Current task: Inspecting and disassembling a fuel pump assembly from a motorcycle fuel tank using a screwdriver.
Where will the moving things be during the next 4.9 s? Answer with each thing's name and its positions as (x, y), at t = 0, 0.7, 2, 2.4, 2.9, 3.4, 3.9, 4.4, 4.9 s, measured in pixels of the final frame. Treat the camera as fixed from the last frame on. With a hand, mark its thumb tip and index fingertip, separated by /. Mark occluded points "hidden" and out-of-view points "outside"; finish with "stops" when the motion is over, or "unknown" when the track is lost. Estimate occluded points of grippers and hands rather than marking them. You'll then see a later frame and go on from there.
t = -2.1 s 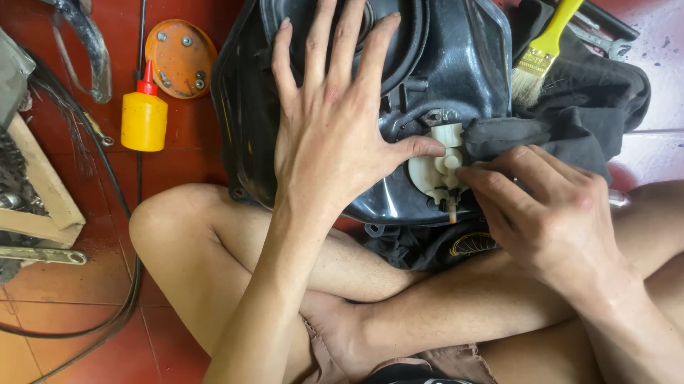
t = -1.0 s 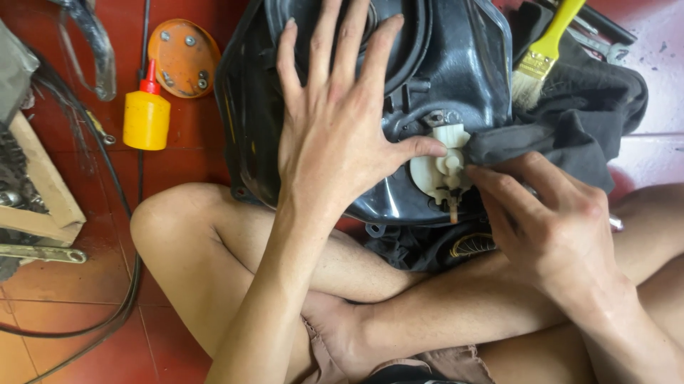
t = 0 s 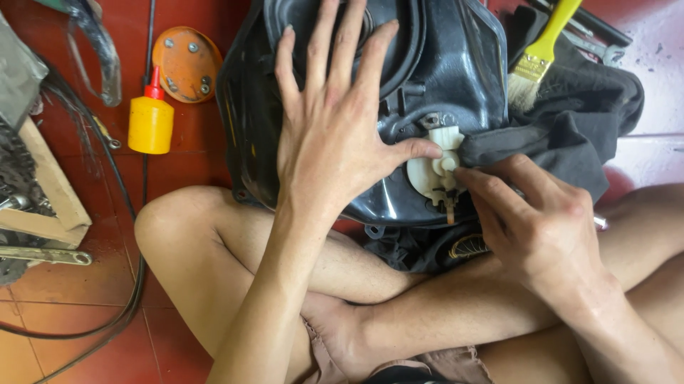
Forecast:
dark grey printed cloth: (554, 132) (560, 129) (548, 192) (629, 184) (483, 250) (569, 198) (498, 200) (488, 131) (506, 125)
small clear-handled screwdriver: (597, 222) (624, 194) (602, 161) (498, 137) (515, 191) (498, 238) (576, 171) (559, 140) (543, 111)
left hand: (454, 151)/(389, 27) (449, 152)/(392, 26) (462, 172)/(437, 33) (453, 180)/(440, 52) (472, 253)/(471, 237) (430, 277)/(434, 270) (348, 149)/(331, 125) (323, 143)/(321, 128) (325, 140)/(319, 120)
right hand: (474, 182)/(461, 167) (486, 165)/(474, 165) (578, 143)/(571, 134) (484, 169)/(491, 121) (501, 191)/(507, 179) (485, 232)/(499, 219) (511, 129)/(509, 120) (422, 179)/(426, 173) (432, 169)/(436, 168)

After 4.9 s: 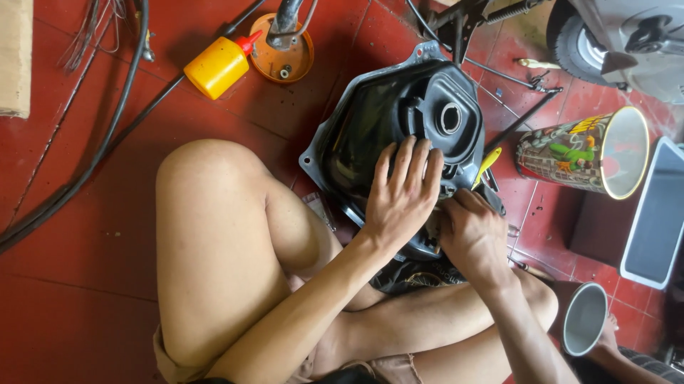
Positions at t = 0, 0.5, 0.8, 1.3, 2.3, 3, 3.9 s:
dark grey printed cloth: (489, 203) (479, 231) (467, 246) (457, 257) (453, 219) (457, 221) (485, 217)
small clear-handled screwdriver: (521, 201) (515, 187) (469, 195) (512, 194) hidden (462, 197) hidden
left hand: (434, 168)/(438, 155) (433, 172)/(443, 156) (438, 169)/(445, 156) (452, 161)/(446, 155) (438, 161)/(443, 147) (445, 160)/(445, 146) (438, 165)/(443, 152)
right hand: (443, 212)/(443, 213) (489, 182)/(488, 179) (475, 196)/(454, 191) (462, 203)/(449, 197) (455, 205)/(459, 200) (456, 204)/(463, 193) (443, 233)/(451, 242)

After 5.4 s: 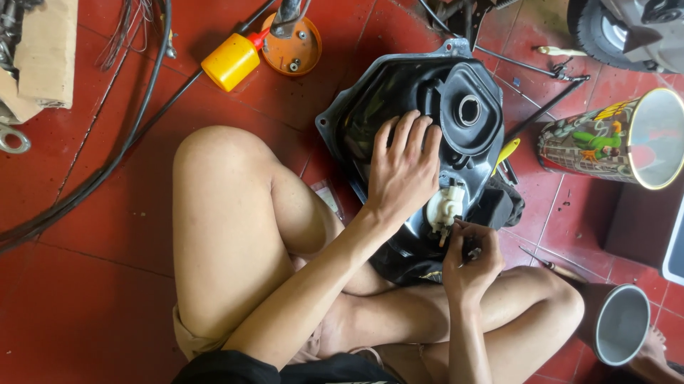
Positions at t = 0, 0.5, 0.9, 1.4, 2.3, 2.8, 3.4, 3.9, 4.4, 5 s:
right hand: (460, 226)/(462, 236) (456, 235)/(453, 235) (454, 232)/(451, 233) (459, 221)/(463, 221) (463, 214)/(468, 216) (461, 216)/(465, 218) stops

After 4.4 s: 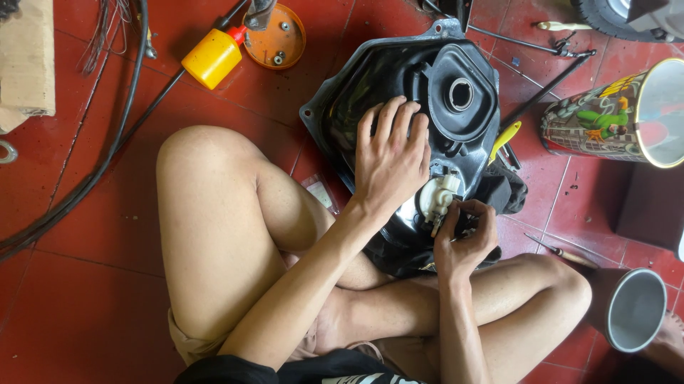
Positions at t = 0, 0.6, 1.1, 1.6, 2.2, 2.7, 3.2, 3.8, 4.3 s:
small clear-handled screwdriver: (468, 227) (469, 227) (470, 226) (486, 223) (479, 213) (493, 207) (490, 212) (474, 192) (448, 193)
left hand: (424, 131)/(424, 123) (425, 133)/(423, 124) (426, 131)/(424, 123) (439, 132)/(438, 124) (448, 139)/(450, 131) (452, 139)/(454, 131) (448, 136)/(450, 128) (449, 134)/(451, 126) (448, 130)/(448, 123)
right hand: (458, 205)/(461, 208) (455, 201)/(460, 211) (455, 199)/(460, 211) (475, 196)/(477, 211) (429, 201)/(442, 187) (478, 182)/(495, 174) (449, 189)/(453, 185) (473, 171)/(481, 167) (448, 179)/(454, 178)

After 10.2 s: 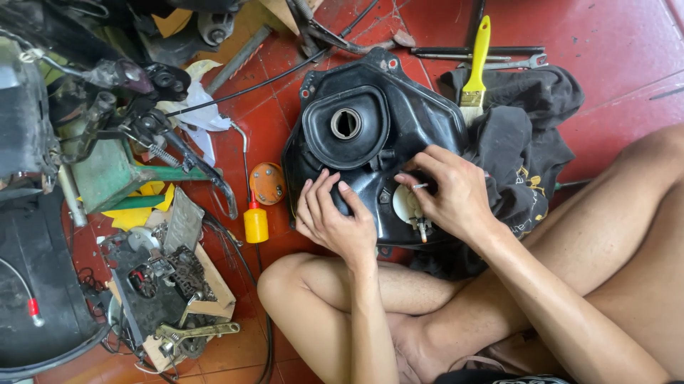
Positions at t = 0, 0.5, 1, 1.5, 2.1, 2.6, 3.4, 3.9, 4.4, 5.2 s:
small clear-handled screwdriver: (421, 186) (422, 184) (433, 188) (456, 226) (452, 212) (469, 202) (483, 213) (479, 214) (476, 235) (476, 219)
left hand: (339, 185)/(340, 176) (341, 185)/(340, 177) (343, 200)/(342, 193) (340, 213)/(338, 208) (351, 208)/(351, 208) (360, 207)/(354, 205) (355, 209)/(349, 209) (347, 210)/(347, 209) (346, 213)/(347, 211) (352, 210)/(351, 205)
right hand: (400, 177)/(408, 176) (401, 180)/(412, 178) (407, 185)/(413, 183) (432, 211)/(423, 203) (425, 196)/(422, 192) (447, 199)/(445, 195) (457, 201)/(458, 200) (452, 199)/(454, 197) (450, 226)/(451, 224) (449, 211)/(454, 210)

